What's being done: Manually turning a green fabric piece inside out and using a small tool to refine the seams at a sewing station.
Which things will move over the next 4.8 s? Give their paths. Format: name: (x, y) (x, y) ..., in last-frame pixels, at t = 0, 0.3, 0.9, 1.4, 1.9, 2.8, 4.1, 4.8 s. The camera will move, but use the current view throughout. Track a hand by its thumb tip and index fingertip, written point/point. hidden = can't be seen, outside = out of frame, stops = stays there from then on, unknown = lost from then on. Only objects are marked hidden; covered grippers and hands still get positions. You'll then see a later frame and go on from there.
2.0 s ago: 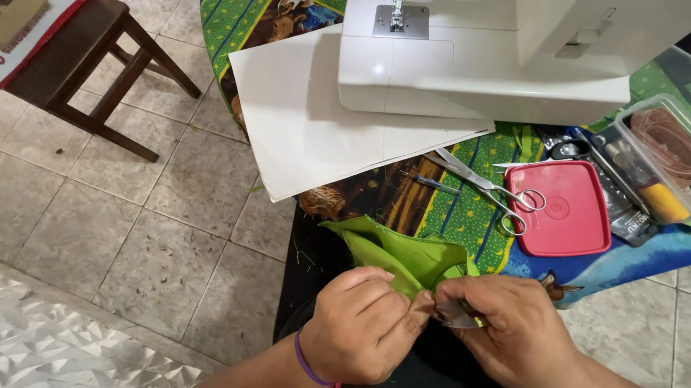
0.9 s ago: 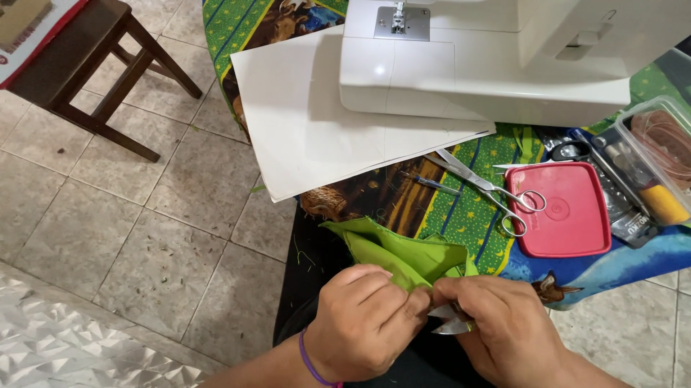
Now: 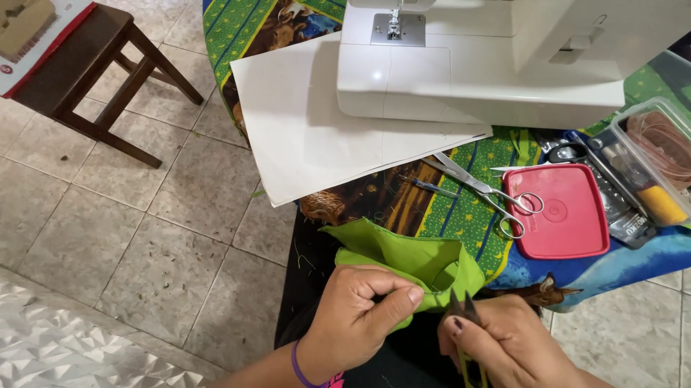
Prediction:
small thread snips: (465, 334) (454, 337) (455, 337) (456, 334) (456, 333) (460, 330) (480, 308) (479, 288)
left hand: (421, 287)/(422, 305) (420, 286)/(411, 310) (422, 285)/(413, 308) (422, 281)/(399, 315) (421, 285)/(398, 317) (422, 288)/(412, 312) (419, 284)/(403, 309) (430, 302)/(428, 312)
right hand: (450, 321)/(450, 357) (439, 328)/(441, 362) (438, 328)/(444, 366) (437, 326)/(449, 368) (437, 324)/(448, 367) (443, 322)/(454, 365) (456, 298)/(442, 298) (448, 289)/(447, 307)

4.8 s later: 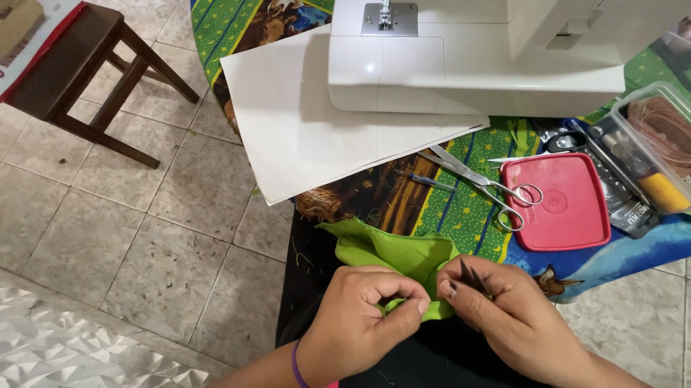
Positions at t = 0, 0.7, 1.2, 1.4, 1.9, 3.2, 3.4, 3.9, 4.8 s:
small thread snips: (475, 283) (457, 322) stops
right hand: (444, 285)/(443, 303) (431, 319)/(446, 369) (430, 320)/(446, 368) (430, 320)/(444, 365) (431, 318)/(450, 366) (430, 314)/(454, 360) (429, 307)/(456, 358) (431, 315)/(457, 359) (428, 313)/(454, 358)

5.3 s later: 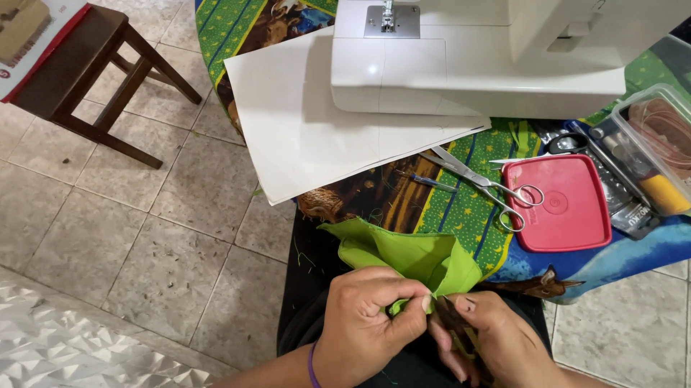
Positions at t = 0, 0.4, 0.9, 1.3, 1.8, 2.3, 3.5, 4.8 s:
right hand: (456, 298)/(445, 352) (442, 298)/(452, 351) stops

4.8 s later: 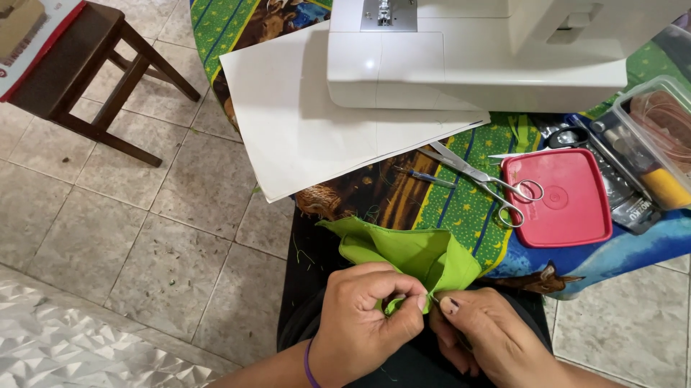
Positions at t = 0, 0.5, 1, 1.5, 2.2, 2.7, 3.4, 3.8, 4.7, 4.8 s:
left hand: (420, 295)/(422, 304) (421, 301)/(425, 311) (419, 296)/(422, 306) (416, 300)/(422, 311) (418, 287)/(426, 285) (421, 286)/(425, 290) stops

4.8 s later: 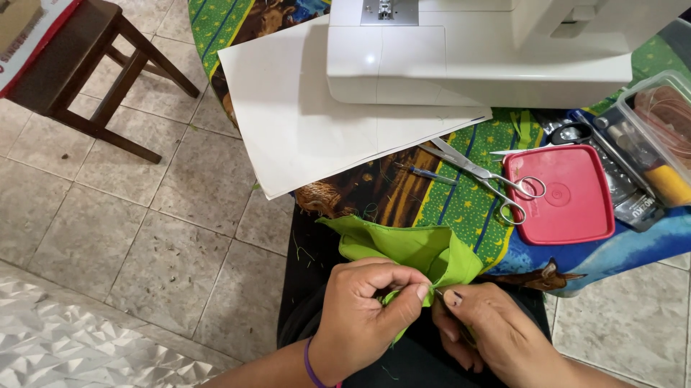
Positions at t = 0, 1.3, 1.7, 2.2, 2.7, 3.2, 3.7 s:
small thread snips: (459, 324) (458, 322) (458, 322) (464, 321) (459, 322) (464, 321) (472, 292)
right hand: (443, 291)/(454, 341) (443, 287)/(453, 341) (443, 288)/(454, 341) (451, 280)/(458, 329) (443, 289)/(455, 339) (447, 283)/(456, 334) (446, 291)/(437, 267)

